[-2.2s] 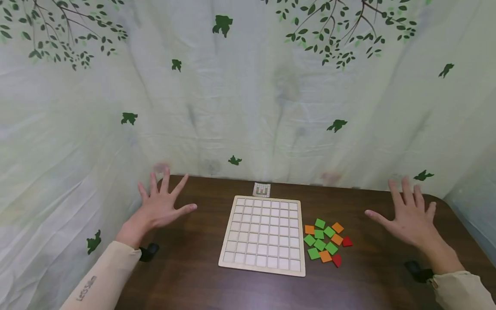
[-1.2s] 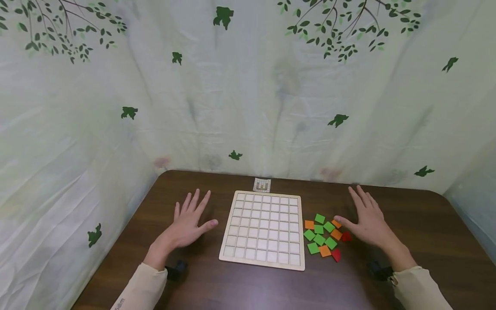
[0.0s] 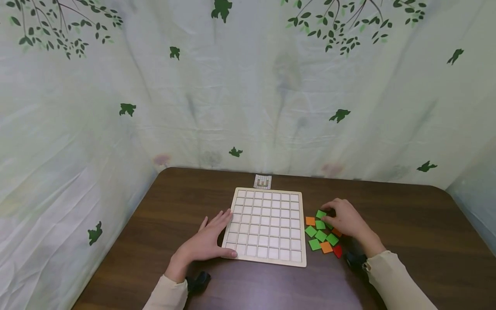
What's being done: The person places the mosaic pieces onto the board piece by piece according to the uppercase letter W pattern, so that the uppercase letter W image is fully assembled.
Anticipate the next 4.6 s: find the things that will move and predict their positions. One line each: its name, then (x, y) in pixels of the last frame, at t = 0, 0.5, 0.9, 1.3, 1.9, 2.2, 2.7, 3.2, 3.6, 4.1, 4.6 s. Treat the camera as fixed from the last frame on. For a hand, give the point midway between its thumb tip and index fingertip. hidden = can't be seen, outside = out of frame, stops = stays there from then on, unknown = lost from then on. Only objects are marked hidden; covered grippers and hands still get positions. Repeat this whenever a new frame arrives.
green square tile: (321, 214) (320, 214) (320, 214) (320, 210) (310, 210) (305, 209) (295, 211) (290, 214) (288, 213) stops
right hand: (313, 215) (315, 212) (314, 214) (313, 212) (304, 211) (299, 211) (288, 212) (284, 214) (282, 213) stops

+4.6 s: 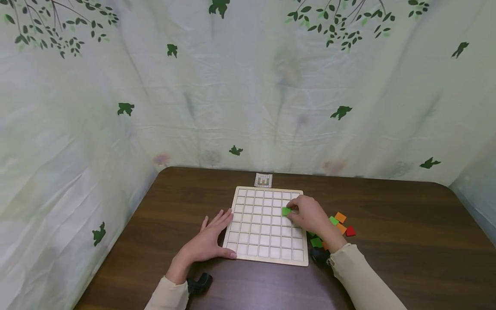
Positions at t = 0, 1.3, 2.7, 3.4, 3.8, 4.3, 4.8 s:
orange square tile: (340, 218) hidden (342, 215) (341, 212) (333, 209) (319, 211) (307, 215)
right hand: (280, 212) (312, 211) (334, 216) (335, 214) (327, 212) (313, 213) (300, 216)

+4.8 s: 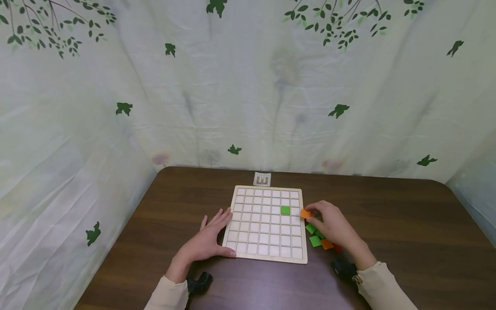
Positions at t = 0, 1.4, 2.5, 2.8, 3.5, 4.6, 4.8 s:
orange square tile: (305, 214) (288, 219) stops
right hand: (299, 215) (282, 219) (279, 218) (279, 219) (292, 218) (319, 217) (321, 217)

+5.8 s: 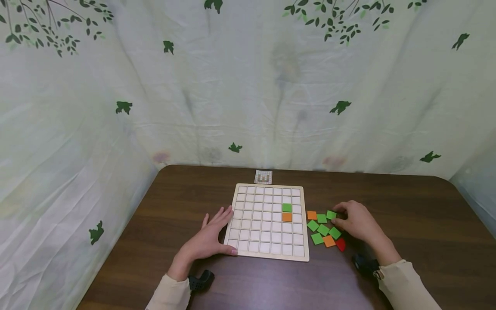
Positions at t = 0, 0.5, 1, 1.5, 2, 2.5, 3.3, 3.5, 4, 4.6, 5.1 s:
green square tile: (331, 214) (330, 213) (327, 210) (321, 212) (314, 215) (305, 221) (293, 227) (290, 227) stops
right hand: (324, 217) (325, 215) (321, 213) (315, 214) (308, 218) (299, 222) (286, 228) (284, 228) stops

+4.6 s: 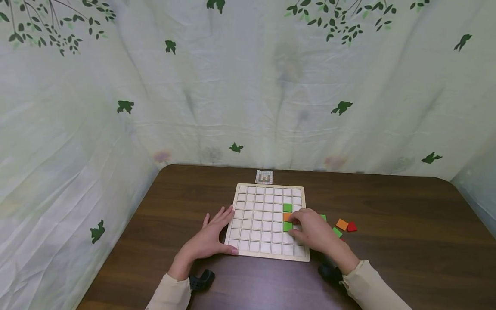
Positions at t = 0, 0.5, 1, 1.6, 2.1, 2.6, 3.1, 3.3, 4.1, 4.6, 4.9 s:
red quarter-circle tile: (352, 227) (352, 227) (352, 227) (352, 227) (352, 227) (352, 227) (352, 226) (352, 226) (353, 226) (338, 224) (323, 227)
right hand: (281, 228) (282, 228) (286, 225) (305, 224) (326, 224) (340, 224) (340, 226) (340, 227) (343, 229) (328, 227) (314, 230)

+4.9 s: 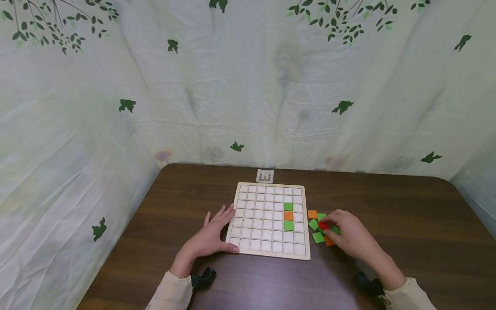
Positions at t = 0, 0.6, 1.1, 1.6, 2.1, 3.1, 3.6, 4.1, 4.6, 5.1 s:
red quarter-circle tile: (323, 226) (302, 231) (293, 237) (290, 238) stops
right hand: (315, 229) (294, 234) (285, 237) (282, 236) (284, 237) (283, 233) (294, 230) (311, 224) (317, 217) (316, 215)

